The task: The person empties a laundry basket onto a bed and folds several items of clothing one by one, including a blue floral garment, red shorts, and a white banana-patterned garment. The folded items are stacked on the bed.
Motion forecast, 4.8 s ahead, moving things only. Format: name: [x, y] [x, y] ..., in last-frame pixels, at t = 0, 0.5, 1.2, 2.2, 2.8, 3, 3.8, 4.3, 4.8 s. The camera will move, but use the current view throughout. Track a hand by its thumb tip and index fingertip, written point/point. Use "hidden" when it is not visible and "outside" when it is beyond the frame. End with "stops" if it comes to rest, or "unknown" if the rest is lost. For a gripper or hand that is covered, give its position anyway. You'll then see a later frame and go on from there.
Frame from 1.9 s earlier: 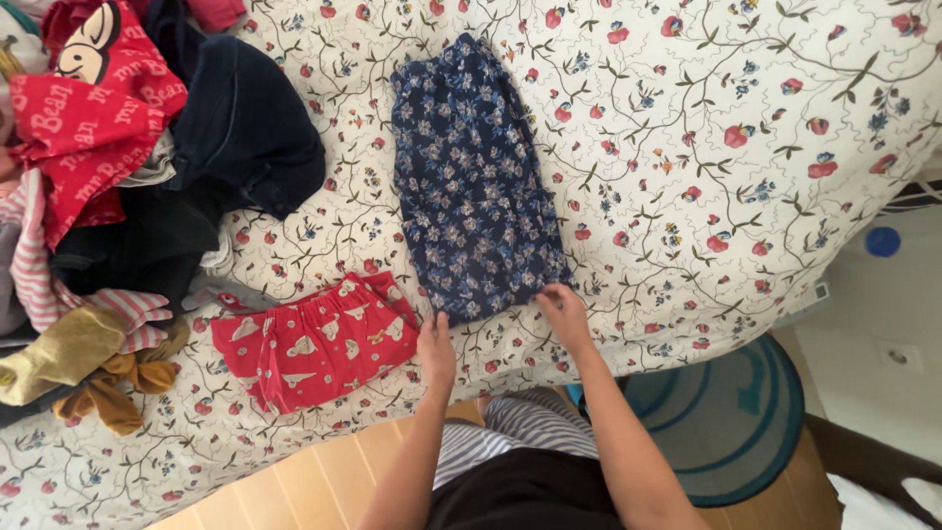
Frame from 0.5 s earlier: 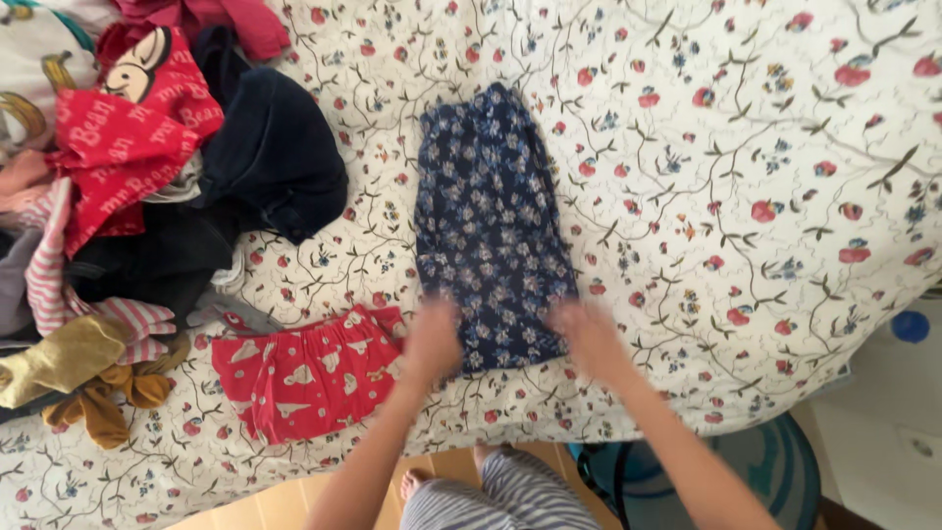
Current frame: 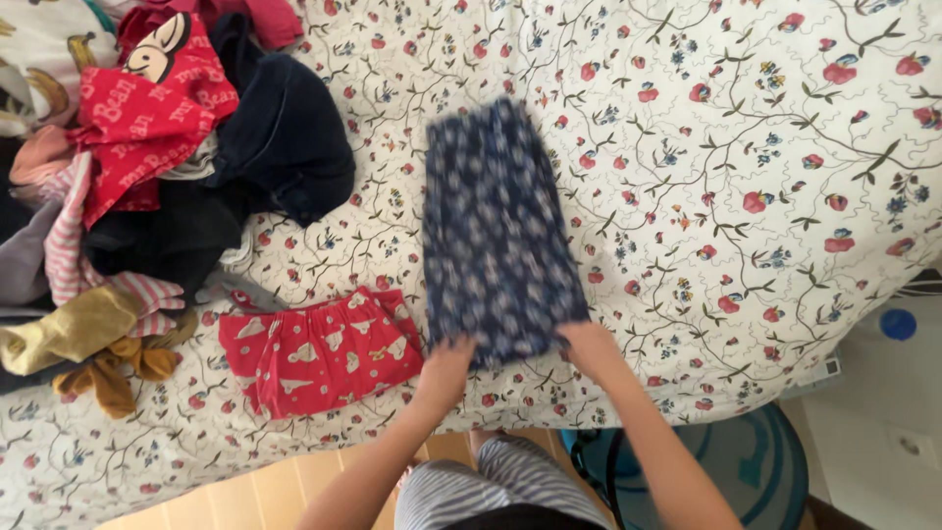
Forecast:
navy blue floral garment: [497, 236] [419, 297] [403, 224] [337, 223] [273, 328] outside stops
red Mr Bean shorts: [150, 110] [150, 110] [150, 110] [150, 110] [150, 110] [150, 110] outside outside outside
left hand: [457, 366]/[471, 342] [399, 264]/[416, 263] [425, 250]/[397, 250] [470, 283]/[461, 261] [460, 305]/[453, 281] [368, 290]/[358, 275] [22, 84]/[75, 89] outside outside
right hand: [568, 355]/[564, 340] [538, 220]/[537, 205] [498, 234]/[515, 221] [460, 278]/[456, 253] [475, 285]/[480, 261] [396, 290]/[397, 272] [5, 19]/[27, 31] [161, 169]/[181, 197] [15, 277]/outside

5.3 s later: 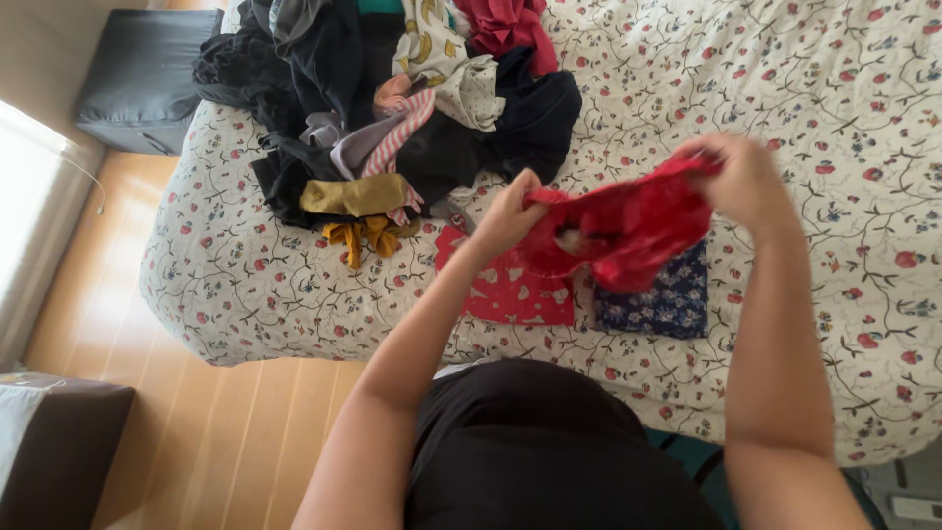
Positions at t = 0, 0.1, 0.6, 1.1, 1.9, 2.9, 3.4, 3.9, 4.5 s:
red Mr Bean shorts: [618, 228] [617, 226] [571, 209] [574, 256] [563, 216] [564, 197] [563, 236] [631, 135] [579, 196]
left hand: [544, 204]/[533, 199] [524, 197]/[517, 185] [405, 169]/[405, 158] [455, 236]/[473, 242] [413, 143]/[399, 126] [449, 149]/[411, 134] [473, 119]/[466, 116] [574, 143]/[568, 101] [545, 203]/[541, 200]
right hand: [683, 186]/[679, 162] [733, 172]/[715, 151] [708, 145]/[713, 139] [720, 167]/[709, 172] [704, 216]/[723, 210] [721, 207]/[739, 216] [672, 152]/[671, 160] [636, 140]/[641, 118] [622, 201]/[610, 188]

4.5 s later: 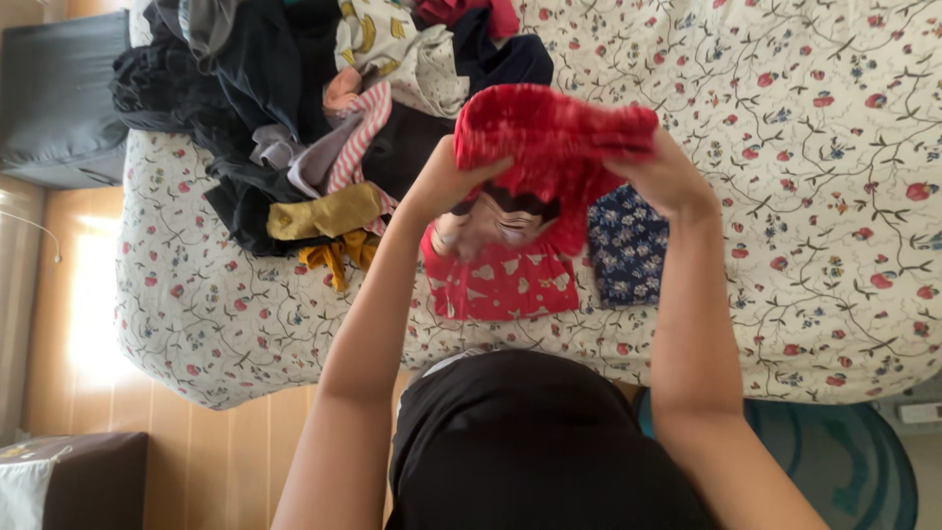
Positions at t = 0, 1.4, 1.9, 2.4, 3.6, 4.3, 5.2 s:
red Mr Bean shorts: [533, 169] [492, 278] [482, 289] [495, 286] [427, 223] stops
white dotted shorts: [431, 74] [431, 74] [431, 74] [431, 74] outside [402, 19] outside
left hand: [508, 166]/[504, 162] [461, 276]/[418, 278] [436, 282]/[426, 275] [495, 322]/[495, 285] [412, 57]/[416, 55] [373, 68]/[381, 70] outside
right hand: [589, 157]/[575, 144] [526, 264]/[543, 261] [542, 272]/[548, 274] [505, 303]/[513, 276] outside [413, 81]/[434, 59] outside

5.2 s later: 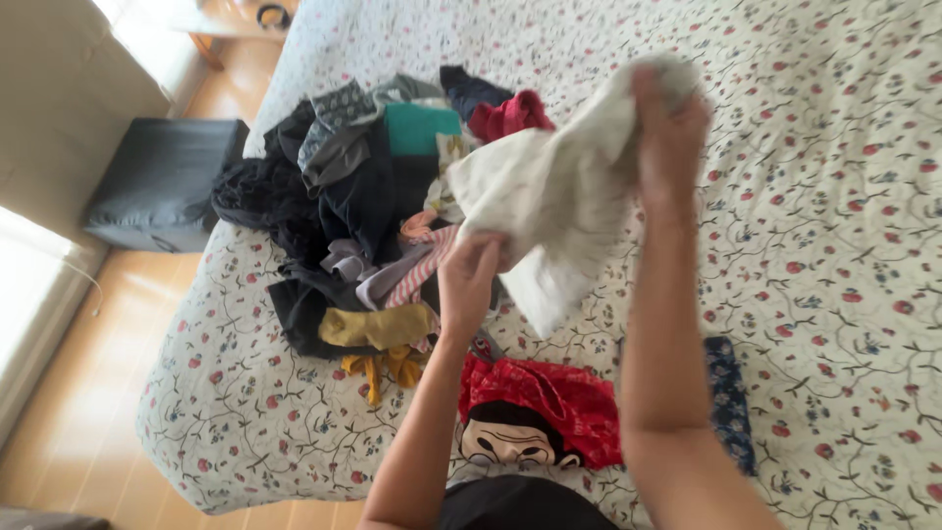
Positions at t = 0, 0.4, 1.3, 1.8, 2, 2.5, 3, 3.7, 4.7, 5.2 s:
white dotted shorts: [559, 206] [710, 454] [767, 433] [770, 460] [699, 427] [677, 384] [584, 400] [589, 393] [586, 381] [618, 370]
left hand: [495, 247]/[501, 240] [691, 240]/[671, 109] [575, 242]/[545, 234] [608, 268]/[553, 252] [541, 233]/[508, 230] [477, 359]/[477, 356] [487, 497]/[486, 495] [488, 502]/[498, 479] [496, 426]/[494, 418] [512, 362]/[508, 339]
right hand: [638, 92]/[623, 93] [664, 291]/[649, 268] [898, 344]/[887, 326] [870, 309]/[874, 312] [838, 324]/[883, 329] [860, 430]/[863, 446] [688, 513]/[703, 512] [699, 523]/[687, 497] [684, 493]/[656, 462] [636, 471]/[605, 454]

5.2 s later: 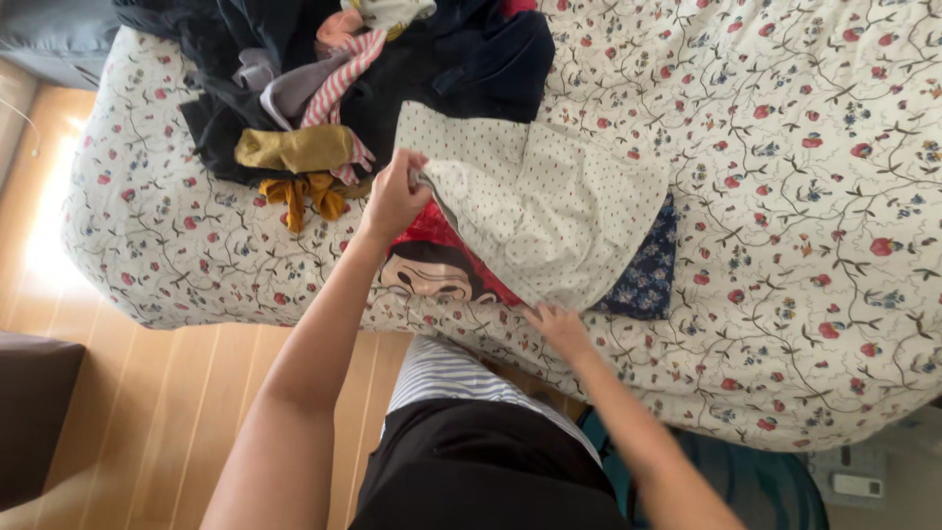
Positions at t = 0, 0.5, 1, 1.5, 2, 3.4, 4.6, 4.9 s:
white dotted shorts: [533, 206] [532, 194] [515, 116] [519, 159] outside [531, 290] [546, 241] [551, 247]
left hand: [421, 185]/[416, 158] [409, 160]/[411, 148] outside/[279, 21] outside [558, 37]/outside [473, 358]/[474, 342] [501, 220]/[476, 214] [514, 224]/[492, 236]
right hand: [554, 325]/[527, 308] [566, 304]/[569, 291] [888, 292]/[921, 291] [698, 14]/[694, 31] outside [522, 414]/[535, 369] [583, 268]/[610, 275] [595, 259]/[600, 270]

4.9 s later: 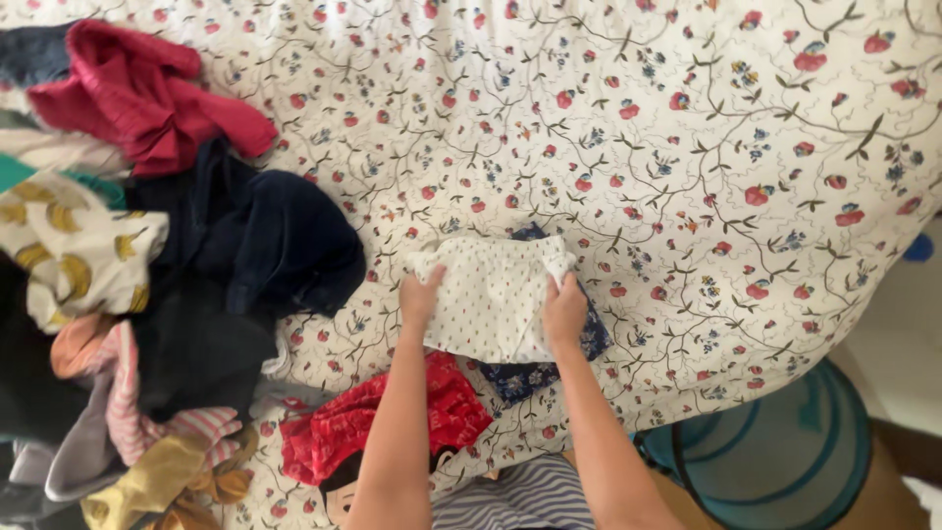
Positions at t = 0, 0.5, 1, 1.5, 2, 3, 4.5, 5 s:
white dotted shorts: [493, 297] [386, 387] [366, 408] [373, 386] [350, 390] [291, 405] stops
white banana-patterned garment: [77, 247] [77, 247] [77, 247] [77, 247] [77, 247] [194, 198] outside [626, 491]
left hand: [444, 266]/[427, 279] [311, 387]/[310, 384] [366, 408]/[346, 386] [371, 376]/[358, 347] [357, 370]/[344, 339] [18, 212]/[95, 191] unknown
right hand: [550, 276]/[561, 282] [464, 340]/[474, 334] [390, 381]/[393, 354] [404, 365]/[417, 330] [418, 368]/[428, 340] [149, 293]/[142, 278] outside outside

